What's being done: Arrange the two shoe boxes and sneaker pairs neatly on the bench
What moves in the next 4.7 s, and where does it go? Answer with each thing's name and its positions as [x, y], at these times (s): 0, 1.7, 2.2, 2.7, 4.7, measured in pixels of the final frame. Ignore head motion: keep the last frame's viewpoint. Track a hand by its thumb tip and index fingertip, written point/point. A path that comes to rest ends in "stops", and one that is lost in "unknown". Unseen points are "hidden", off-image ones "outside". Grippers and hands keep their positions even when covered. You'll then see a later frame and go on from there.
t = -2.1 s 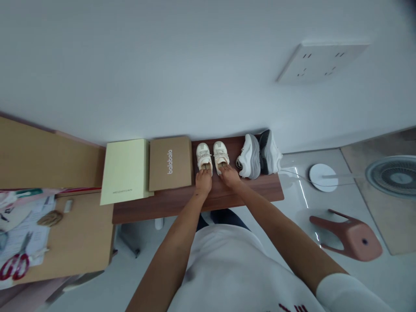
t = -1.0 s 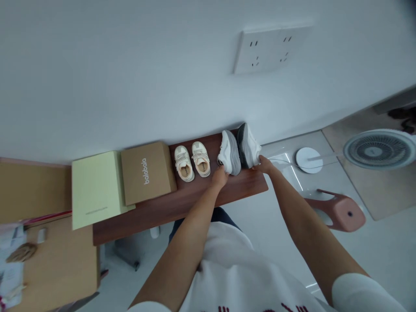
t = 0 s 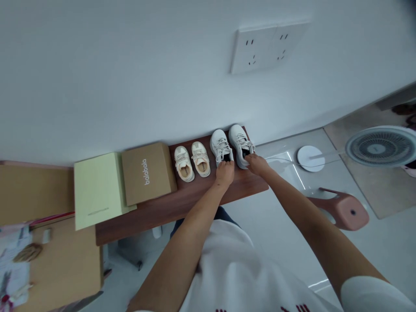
pale yellow shoe box: [101, 190] [99, 192] [105, 193] [87, 203] [95, 192]
large white-grey sneaker: [222, 148] [214, 159] stops
large white-grey sneaker: [241, 146] [228, 156] stops
left hand: [230, 169]/[232, 167] [73, 219]/[81, 217] [64, 220]/[90, 213] [73, 240]/[73, 226] [148, 213]/[144, 197]
right hand: [248, 167]/[246, 164] [108, 221]/[116, 205] [120, 210]/[126, 200] [83, 226]/[97, 215] [164, 185]/[168, 181]

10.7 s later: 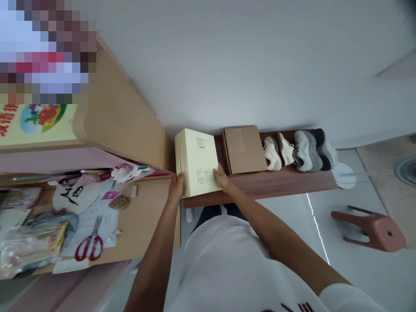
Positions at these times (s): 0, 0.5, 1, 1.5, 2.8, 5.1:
pale yellow shoe box: [197, 162] [197, 162] [198, 163] [207, 163] [201, 158] [199, 156]
right hand: [213, 167]/[215, 162] [202, 173]/[207, 164] [203, 175]/[207, 164] [220, 174]/[221, 163] unknown

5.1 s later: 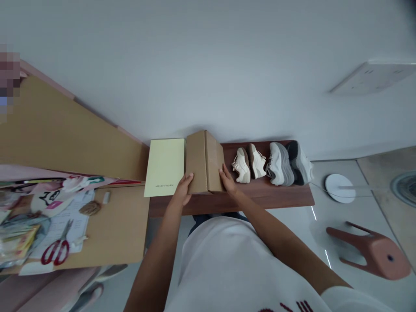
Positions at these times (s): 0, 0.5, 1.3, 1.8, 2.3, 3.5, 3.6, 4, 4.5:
brown balabala shoe box: [205, 162] [204, 165] [215, 162] [207, 162] [209, 164] [206, 162] stops
small cream sneaker: [242, 166] [242, 166] [242, 166] [242, 166] [242, 166] [240, 164] [239, 161] [236, 156] [237, 158]
small cream sneaker: [257, 161] [257, 161] [257, 161] [257, 161] [257, 161] [255, 160] [255, 158] [254, 156] [250, 157]
left hand: [193, 172]/[194, 169] [200, 177]/[196, 168] [201, 179]/[202, 180] [197, 180]/[192, 177] [199, 181]/[193, 177] [244, 181]/[243, 179] [242, 180]/[242, 176] [242, 175]/[243, 171] [242, 173]/[244, 173]

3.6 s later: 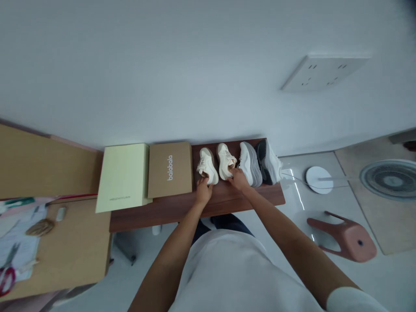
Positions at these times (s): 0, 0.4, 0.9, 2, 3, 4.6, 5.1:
left hand: [211, 186]/[211, 182] [209, 181]/[211, 176] [209, 179]/[212, 179] [246, 188]/[243, 183] [253, 178]/[254, 176] [244, 196]/[239, 181] [249, 174]/[250, 172]
right hand: [227, 179]/[227, 174] [223, 180]/[223, 177] [220, 179]/[219, 178] [273, 185]/[275, 178] [270, 180]/[268, 176] [269, 178]/[274, 171] [283, 172]/[281, 172]

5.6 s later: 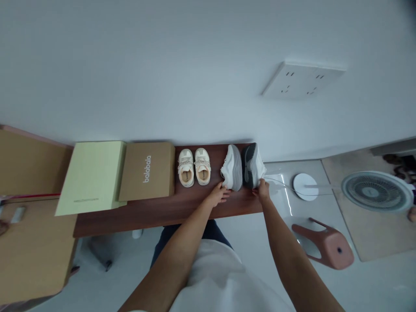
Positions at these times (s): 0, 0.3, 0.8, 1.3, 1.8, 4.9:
pale yellow shoe box: [92, 177] [92, 177] [92, 177] [92, 177] [92, 177] [107, 180]
small cream sneaker: [186, 167] [186, 167] [194, 174] stops
small cream sneaker: [203, 166] [203, 166] [213, 172] stops
left hand: [228, 186]/[229, 185] [197, 188]/[192, 179] [191, 183]/[193, 185] [149, 203]/[143, 195] [123, 185]/[141, 186] [76, 210]/[75, 202]
right hand: [261, 178]/[258, 178] [220, 182]/[225, 174] [217, 184]/[215, 186] [181, 204]/[183, 201] [173, 183]/[179, 176] unknown

